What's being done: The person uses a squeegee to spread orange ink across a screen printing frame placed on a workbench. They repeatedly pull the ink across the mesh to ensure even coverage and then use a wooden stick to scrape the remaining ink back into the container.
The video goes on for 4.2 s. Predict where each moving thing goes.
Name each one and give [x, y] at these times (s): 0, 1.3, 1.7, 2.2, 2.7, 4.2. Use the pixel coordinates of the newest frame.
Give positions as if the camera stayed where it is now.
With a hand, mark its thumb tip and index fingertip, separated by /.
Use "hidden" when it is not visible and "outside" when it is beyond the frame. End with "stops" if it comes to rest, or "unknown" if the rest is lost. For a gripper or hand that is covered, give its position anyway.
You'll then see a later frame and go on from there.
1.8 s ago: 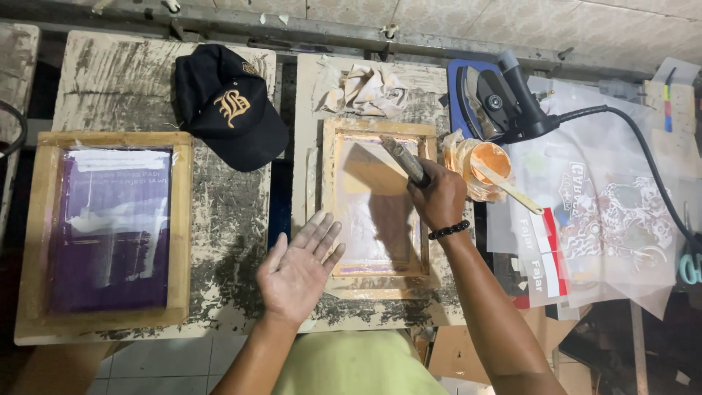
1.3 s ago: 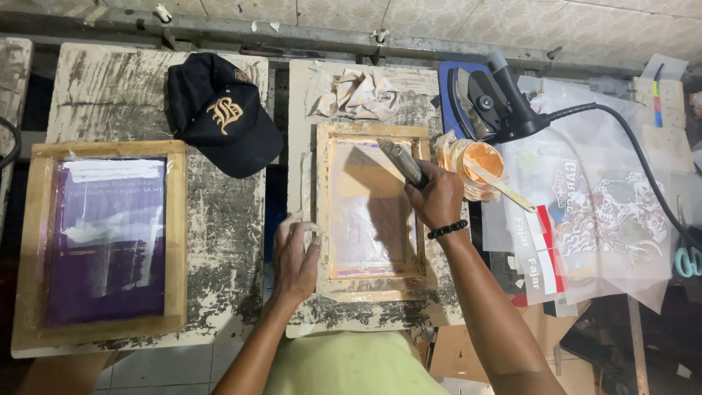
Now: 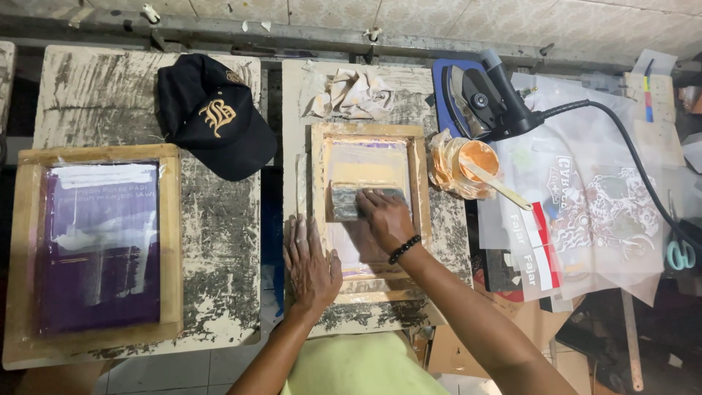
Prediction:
squeegee with dark grey handle: [362, 202] [366, 202] [361, 176] [362, 184] [366, 159] [370, 175]
right hand: [367, 209]/[358, 198] [380, 209]/[376, 205] [372, 192]/[369, 180] [370, 194]/[363, 186] [376, 170]/[375, 166] [382, 183]/[386, 183]

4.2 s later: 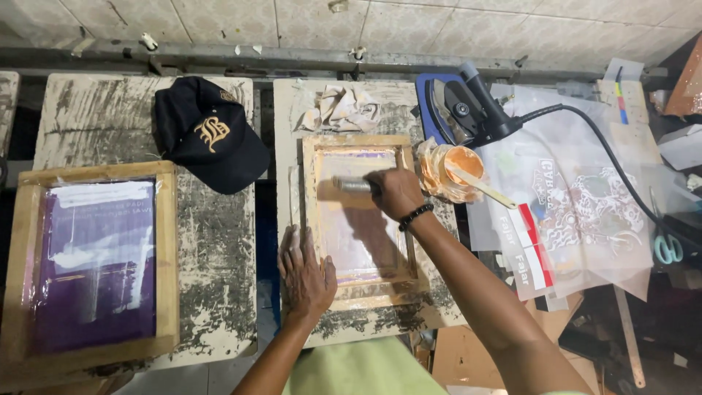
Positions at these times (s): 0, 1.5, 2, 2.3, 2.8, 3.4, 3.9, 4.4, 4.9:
squeegee with dark grey handle: [361, 184] [356, 197] [362, 157] [354, 175] [352, 177] [359, 185] [359, 163] [361, 199] [363, 186]
right hand: [373, 192]/[377, 191] [361, 206]/[353, 195] [374, 167]/[370, 160] [363, 181]/[364, 181] [361, 179]/[355, 175] [369, 189]/[361, 184] [371, 168]/[366, 163] [374, 206]/[367, 199] [377, 193]/[367, 184]

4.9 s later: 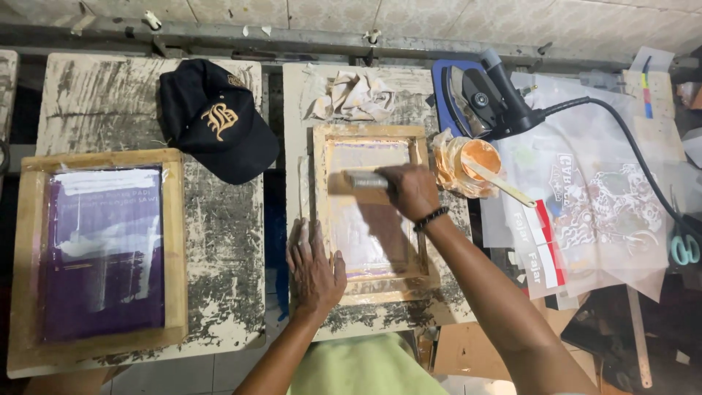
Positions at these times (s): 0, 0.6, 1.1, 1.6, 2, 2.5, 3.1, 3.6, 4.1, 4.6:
squeegee with dark grey handle: [373, 180] [372, 198] [370, 192] [360, 218] [365, 198] [368, 155] [369, 181] [372, 159] [374, 197] [371, 192]
right hand: [387, 188]/[377, 178] [390, 209]/[382, 200] [387, 198]/[378, 191] [370, 222]/[366, 219] [372, 204]/[367, 196] [382, 164]/[380, 158] [380, 182]/[372, 178] [389, 164]/[386, 165] [387, 202]/[380, 198] [386, 201]/[378, 192]

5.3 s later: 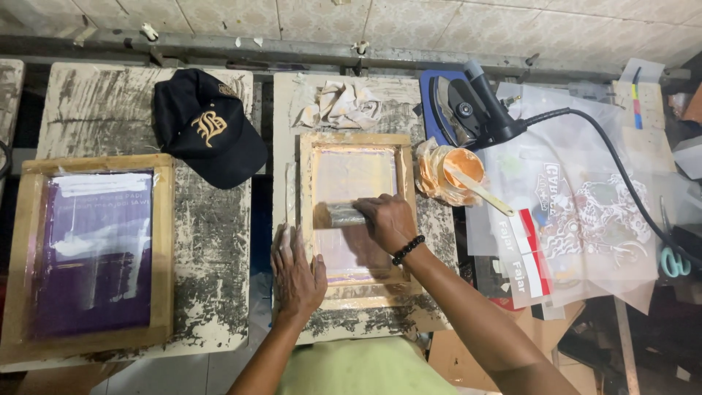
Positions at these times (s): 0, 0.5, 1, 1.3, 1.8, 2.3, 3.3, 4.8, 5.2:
squeegee with dark grey handle: [353, 213] [353, 200] [357, 208] [358, 186] [358, 169] [355, 221] [378, 210] [382, 217] [371, 216]
flat wooden ink stick: [480, 191] [480, 191] [480, 191] [480, 191] [480, 191] [480, 191] [480, 191] [495, 196] [478, 214]
left hand: [318, 256]/[299, 224] [319, 256]/[300, 225] [313, 255]/[294, 226] [311, 254]/[292, 226] [311, 254]/[291, 225] [315, 254]/[296, 225] [370, 243]/[344, 241] [368, 204]/[344, 199] [356, 201]/[331, 198]
right hand: [366, 215]/[360, 214] [368, 212]/[360, 202] [369, 213]/[366, 213] [368, 192]/[359, 181] [370, 175]/[370, 178] [366, 227]/[365, 229] [374, 221]/[378, 224] [508, 218]/[509, 205] [504, 248]/[498, 230]

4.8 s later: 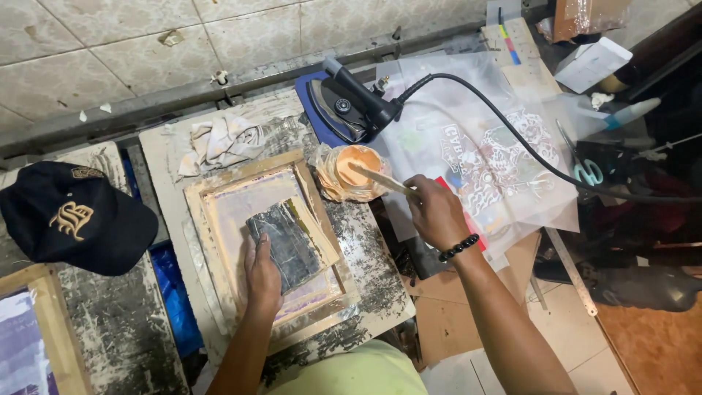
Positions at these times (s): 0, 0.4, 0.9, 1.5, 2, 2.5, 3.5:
squeegee with dark grey handle: [291, 242] [276, 248] [252, 265] [241, 265] [242, 263] [240, 266] [245, 272]
flat wooden ink stick: [389, 183] [375, 209] [350, 251] [340, 269] [338, 266] [337, 266] [325, 251]
left hand: [265, 238]/[249, 238] [247, 242]/[232, 244] [216, 254]/[205, 256] [207, 259]/[195, 261] [209, 256]/[198, 259] [209, 256]/[197, 260] [212, 262]/[214, 250]
right hand: [408, 199]/[405, 187] [408, 233]/[400, 216] [382, 262]/[374, 248] [372, 267]/[362, 262] [369, 263]/[358, 258] [369, 263]/[357, 258] [361, 249]/[349, 243]

